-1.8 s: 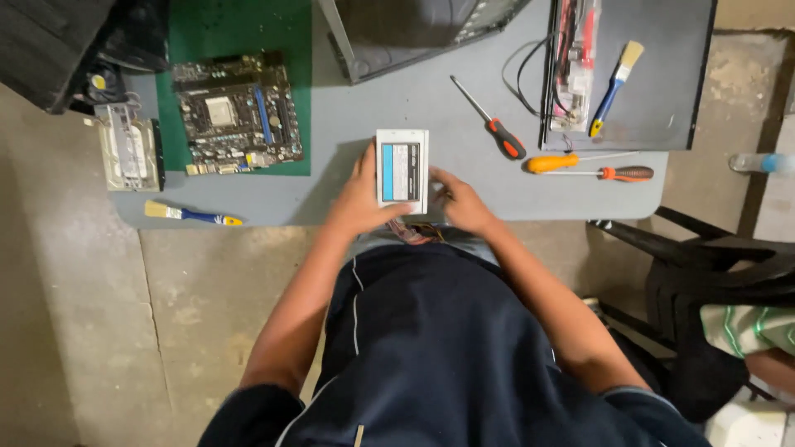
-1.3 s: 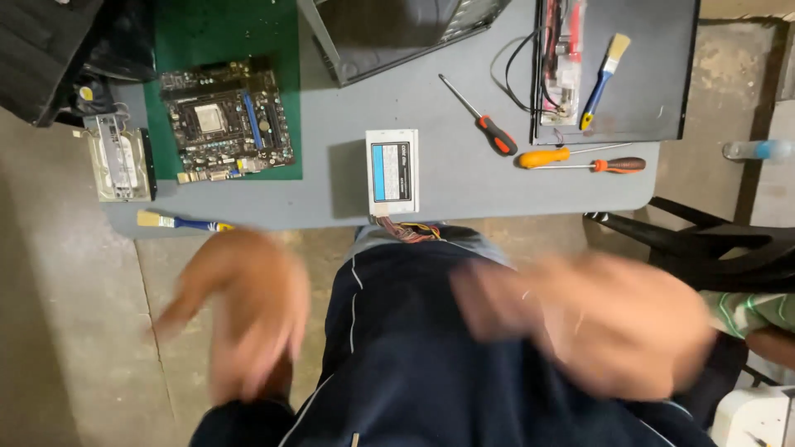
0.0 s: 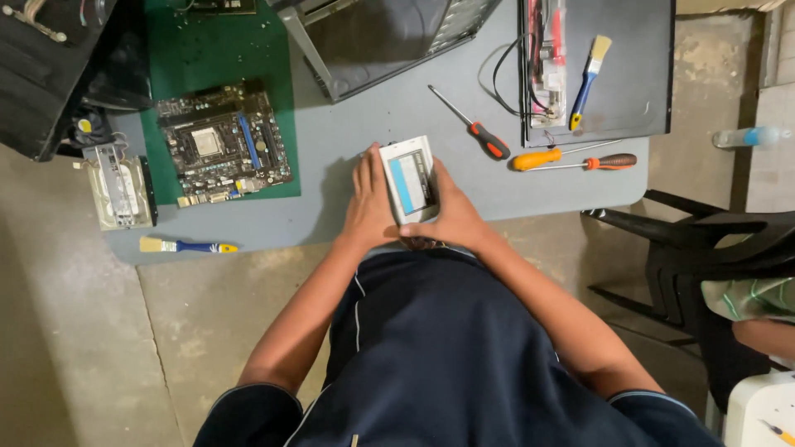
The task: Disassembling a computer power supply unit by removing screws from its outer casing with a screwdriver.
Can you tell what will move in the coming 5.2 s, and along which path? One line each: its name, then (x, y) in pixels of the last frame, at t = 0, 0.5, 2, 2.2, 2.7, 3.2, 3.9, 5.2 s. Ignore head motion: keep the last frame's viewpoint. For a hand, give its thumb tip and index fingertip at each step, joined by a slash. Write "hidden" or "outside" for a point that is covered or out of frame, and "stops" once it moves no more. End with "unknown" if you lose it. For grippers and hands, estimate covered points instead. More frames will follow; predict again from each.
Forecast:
silver power supply unit: (410, 181) (411, 196) (460, 217) (458, 217) (449, 221) (450, 222) (442, 220) (458, 208)
left hand: (415, 231)/(375, 147) (407, 229)/(410, 143) (431, 249)/(422, 192) (429, 250)/(420, 191) (422, 253)/(414, 197) (424, 253)/(416, 196) (432, 247)/(424, 192) (434, 209)/(418, 197)
right hand: (393, 231)/(430, 152) (415, 237)/(432, 169) (469, 251)/(482, 193) (466, 250)/(482, 191) (461, 251)/(474, 194) (462, 252)/(478, 194) (447, 252)/(446, 190) (469, 201)/(470, 192)

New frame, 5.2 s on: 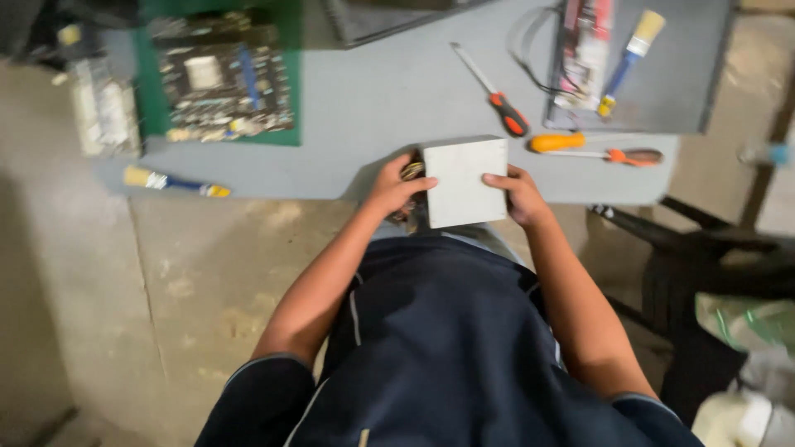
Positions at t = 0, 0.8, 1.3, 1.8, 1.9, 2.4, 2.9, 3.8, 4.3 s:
silver power supply unit: (465, 183) (443, 155) (436, 149) stops
left hand: (439, 180)/(424, 165) (423, 184)/(390, 175) (420, 182)/(379, 144) (244, 9)/outside outside outside outside (313, 104)/(321, 103) (346, 146)/(353, 149)
right hand: (477, 177)/(480, 168) (448, 115)/(463, 119) (448, 140)/(483, 108) (516, 209)/(526, 204) (525, 229)/(533, 227) (514, 303)/(510, 312) (529, 273)/(525, 276) (527, 208)/(525, 211) (499, 186)/(507, 177)

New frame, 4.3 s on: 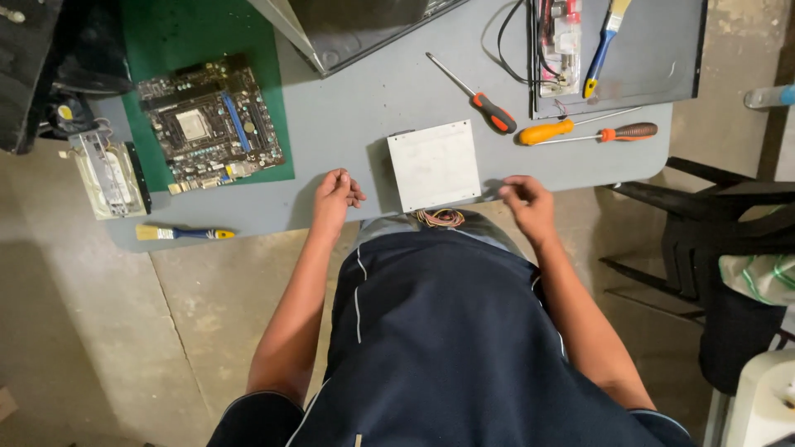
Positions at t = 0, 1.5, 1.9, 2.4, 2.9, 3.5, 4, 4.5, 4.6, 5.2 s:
silver power supply unit: (435, 165) (435, 165) (435, 165) (435, 165) (442, 175) (445, 200) (447, 208) (446, 205) (446, 206) (444, 194)
left hand: (344, 176)/(351, 177) (250, 74)/(258, 71) (231, 23)/(233, 19) (328, 90)/(301, 94) (426, 196)/(403, 135) (433, 231)/(415, 168) (433, 236)/(428, 183) (431, 235)/(427, 180) (430, 236)/(427, 181) (427, 224)/(424, 166)
right hand: (501, 189)/(507, 179) (497, 197)/(497, 191) (505, 205)/(500, 203) (487, 160)/(491, 155) (468, 191)/(480, 163) (457, 230)/(476, 168) (461, 237)/(476, 175) (461, 238)/(473, 172) (457, 237)/(470, 174) (454, 230)/(467, 176)

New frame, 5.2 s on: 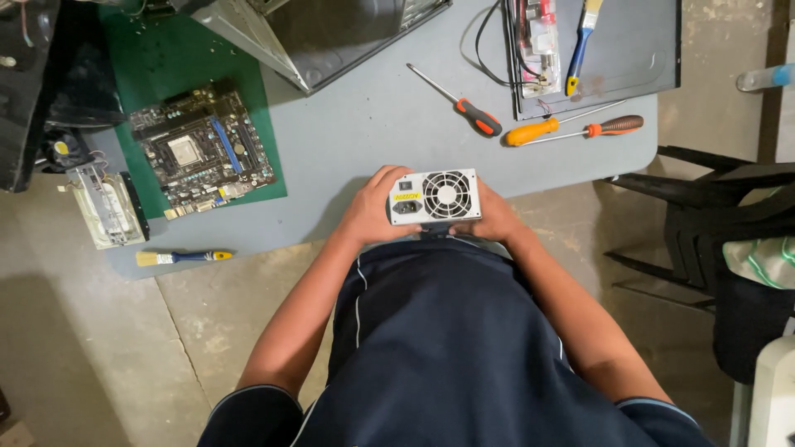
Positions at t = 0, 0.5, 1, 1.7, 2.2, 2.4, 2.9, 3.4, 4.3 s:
silver power supply unit: (435, 199) (435, 179) (419, 163) stops
left hand: (419, 229)/(412, 173) (419, 187)/(402, 134) (401, 160)/(360, 120) (220, 44)/(208, 29) (207, 28)/(215, 28) (164, 15)/(166, 22) (199, 46)/(193, 58) (253, 45)/(242, 52) (240, 66)/(225, 91)
right hand: (447, 234)/(456, 179) (443, 220)/(459, 173) (451, 186)/(454, 161) (449, 192)/(450, 190) (457, 194)/(460, 185) (476, 177)/(474, 174) (483, 167)/(478, 168) (493, 192)/(490, 191) (491, 158)/(487, 160)

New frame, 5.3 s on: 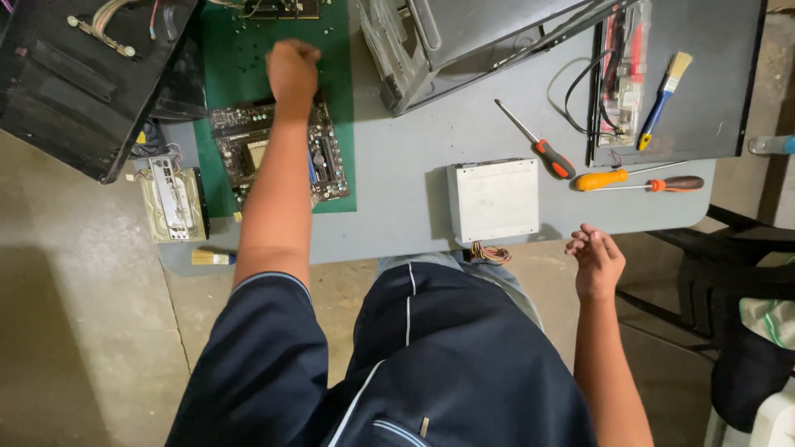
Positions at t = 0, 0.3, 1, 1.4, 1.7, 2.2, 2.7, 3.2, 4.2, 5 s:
black and red-orange handled screwdriver: (540, 147) (540, 147) (540, 147) (540, 147) (540, 147) (540, 147) (536, 151) (575, 250) (573, 271) (543, 260)
small metal screw: hidden hidden hidden hidden hidden hidden hidden hidden (490, 198) (477, 183)
left hand: (315, 56)/(315, 55) (315, 48)/(311, 47) (314, 55)/(311, 57) (317, 50)/(312, 50) (323, 69)/(309, 78) (346, 125)/(353, 134) (420, 204)/(434, 204) (450, 202)/(465, 198) (481, 195)/(496, 196) (466, 181)/(482, 180)
right hand: (594, 231)/(583, 229) (591, 229)/(582, 226) (589, 235)/(581, 232) (593, 240)/(585, 237) (596, 240)/(586, 237) (564, 198)/(574, 187) (543, 174)/(558, 167) (598, 285)/(589, 261) (592, 301)/(578, 287) (561, 290)/(557, 267)

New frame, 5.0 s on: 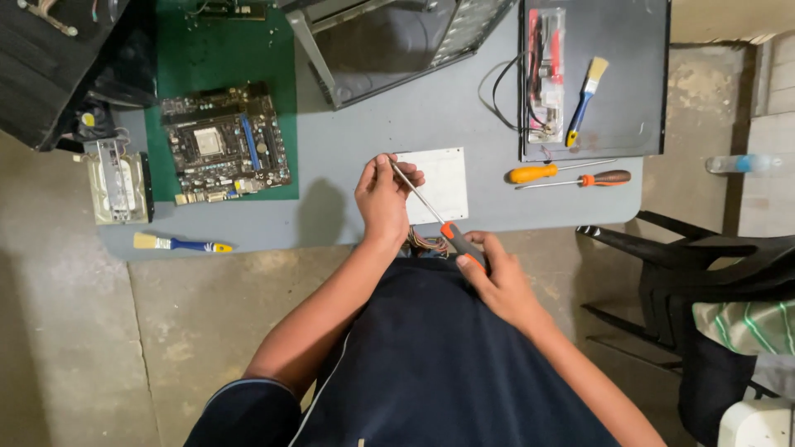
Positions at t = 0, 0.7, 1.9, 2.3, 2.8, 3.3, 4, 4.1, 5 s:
black and red-orange handled screwdriver: (446, 228) (444, 215) (427, 189) (426, 179) (422, 174) (422, 176) (439, 195) (440, 196) (451, 200)
left hand: (379, 158)/(396, 158) (403, 177)/(410, 171) (400, 168)/(407, 166) (400, 167)/(407, 165) (402, 168)/(406, 164) (401, 166)/(406, 164) stops
right hand: (465, 259)/(464, 239) (451, 234)/(463, 221) (433, 209)/(449, 194) (442, 206)/(446, 184) (440, 194)/(444, 177) (441, 198)/(444, 178) (456, 218)/(461, 198) (457, 221)/(463, 199) (468, 226)/(470, 203)

